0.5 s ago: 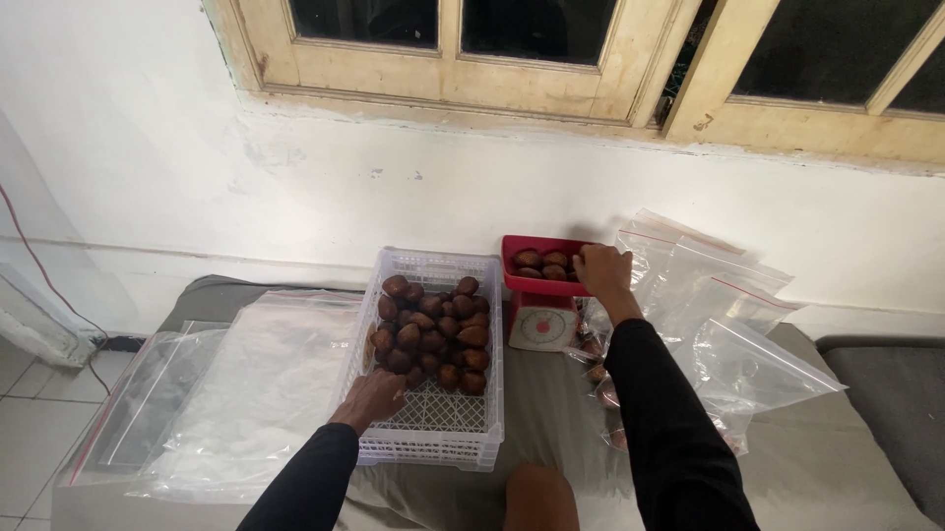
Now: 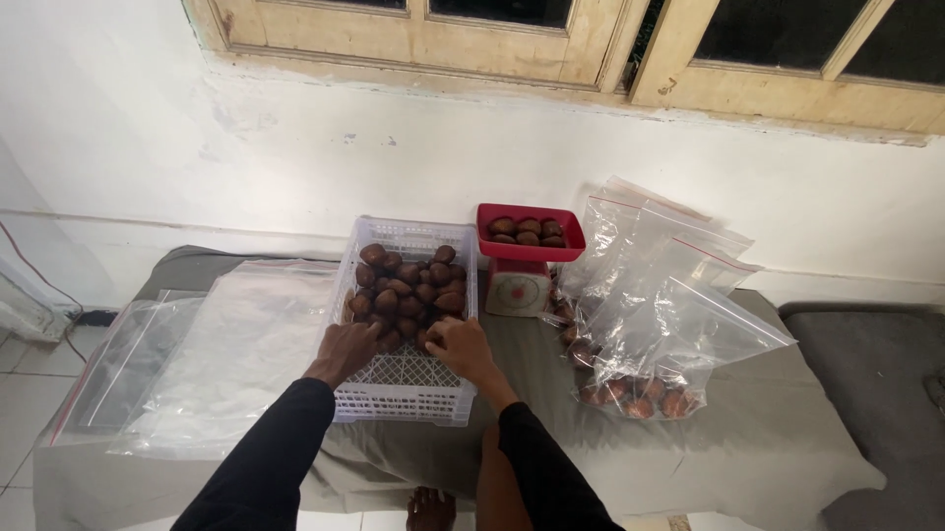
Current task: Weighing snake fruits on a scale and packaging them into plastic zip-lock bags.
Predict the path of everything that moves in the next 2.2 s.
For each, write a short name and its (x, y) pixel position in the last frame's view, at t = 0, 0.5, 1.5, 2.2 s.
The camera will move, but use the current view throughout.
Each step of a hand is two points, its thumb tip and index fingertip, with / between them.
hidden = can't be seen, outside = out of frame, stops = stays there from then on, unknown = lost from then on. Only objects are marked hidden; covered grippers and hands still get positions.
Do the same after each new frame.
left hand: (370, 342)/(372, 336) (358, 351)/(365, 341) (332, 334)/(350, 318) (284, 358)/(270, 353)

